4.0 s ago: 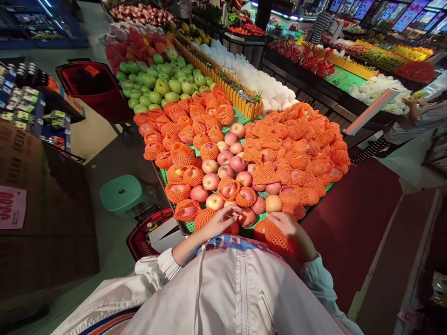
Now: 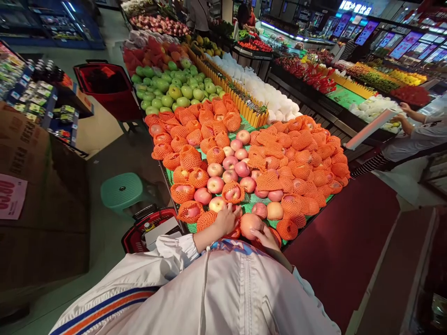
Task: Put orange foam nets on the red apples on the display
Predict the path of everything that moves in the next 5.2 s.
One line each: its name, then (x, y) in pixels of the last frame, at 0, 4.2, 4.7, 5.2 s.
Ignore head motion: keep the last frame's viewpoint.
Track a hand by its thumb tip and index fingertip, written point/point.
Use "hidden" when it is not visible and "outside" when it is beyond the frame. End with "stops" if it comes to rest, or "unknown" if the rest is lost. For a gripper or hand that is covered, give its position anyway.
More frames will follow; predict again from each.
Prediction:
red apple: (251, 225) hidden (266, 223) (256, 226)
orange foam net: (271, 238) hidden (266, 220) (251, 227)

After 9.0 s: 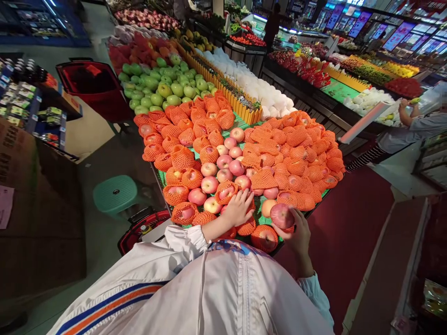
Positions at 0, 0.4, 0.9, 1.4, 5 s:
red apple: (281, 216) (248, 217) (244, 216) (230, 196) (241, 221)
orange foam net: (263, 179) (263, 179) (262, 179) (274, 205) (238, 220)
left hand: (255, 212)/(254, 194) (241, 207)/(257, 222) (235, 203)/(251, 211) (222, 193)/(232, 195) (233, 204)/(227, 203)
right hand: (274, 222)/(289, 207) (246, 230)/(249, 201) (267, 179)/(271, 181) (281, 198)/(279, 194) unknown

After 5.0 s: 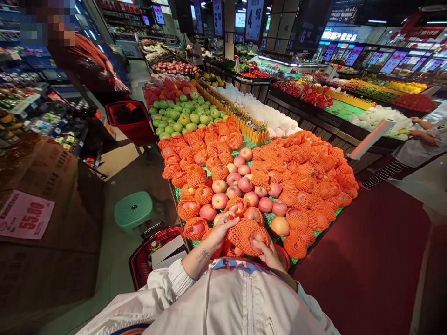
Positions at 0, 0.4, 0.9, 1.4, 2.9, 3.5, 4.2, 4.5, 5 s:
red apple: (249, 237) (256, 238) (251, 242) (283, 231) (272, 233) stops
orange foam net: (246, 236) (253, 238) (251, 242) (283, 231) (272, 233) stops
red-yellow apple: (221, 220) (221, 220) (221, 220) (221, 220) (221, 220) (223, 221) (223, 220) (223, 221) (216, 210)
orange foam net: (260, 177) (260, 177) (260, 177) (260, 177) (261, 190) (270, 210) (269, 225) (264, 225) (262, 223)
left hand: (241, 220)/(236, 219) (252, 256)/(255, 225) (252, 259)/(252, 228) (241, 227)/(243, 211) (218, 218)/(219, 212) (225, 227)/(224, 215) (223, 230)/(225, 217) (225, 229)/(223, 213) (217, 213)/(211, 207)

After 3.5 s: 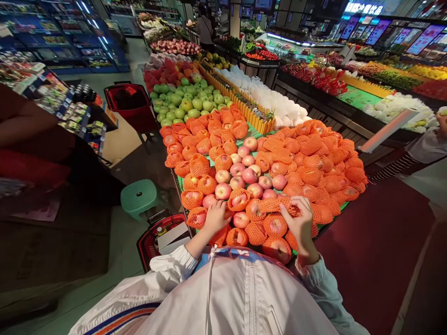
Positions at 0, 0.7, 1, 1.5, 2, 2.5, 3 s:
red-yellow apple: (226, 211) (227, 211) (226, 211) (219, 201) (231, 204) (240, 213) (235, 219)
orange foam net: (277, 205) (275, 219) (270, 219) (268, 217) (230, 238) (234, 243) (246, 246)
left hand: (228, 217)/(227, 206) (226, 220)/(228, 207) (228, 220)/(226, 204) (220, 204)/(215, 198) (221, 203)/(238, 205) (237, 213)/(241, 202) (238, 217)/(241, 205)
right hand: (282, 204)/(287, 209) (281, 216)/(282, 216) (274, 217)/(276, 217) (276, 218)/(278, 220) (238, 248)/(239, 245) (237, 240)/(237, 235) (248, 228)/(247, 227)

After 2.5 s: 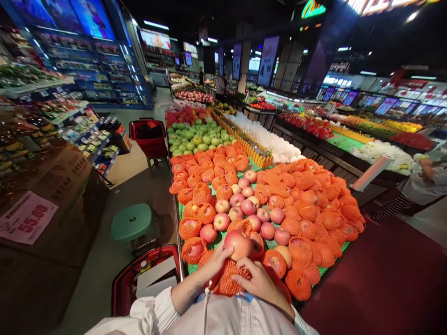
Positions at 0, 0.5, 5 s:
red-yellow apple: (237, 245) (233, 249) (243, 277)
orange foam net: (230, 277) (242, 277) (246, 280)
left hand: (235, 245)/(239, 233) (235, 250)/(239, 237) (236, 261)/(245, 258)
right hand: (232, 277)/(233, 272) (244, 264)/(244, 263) unknown

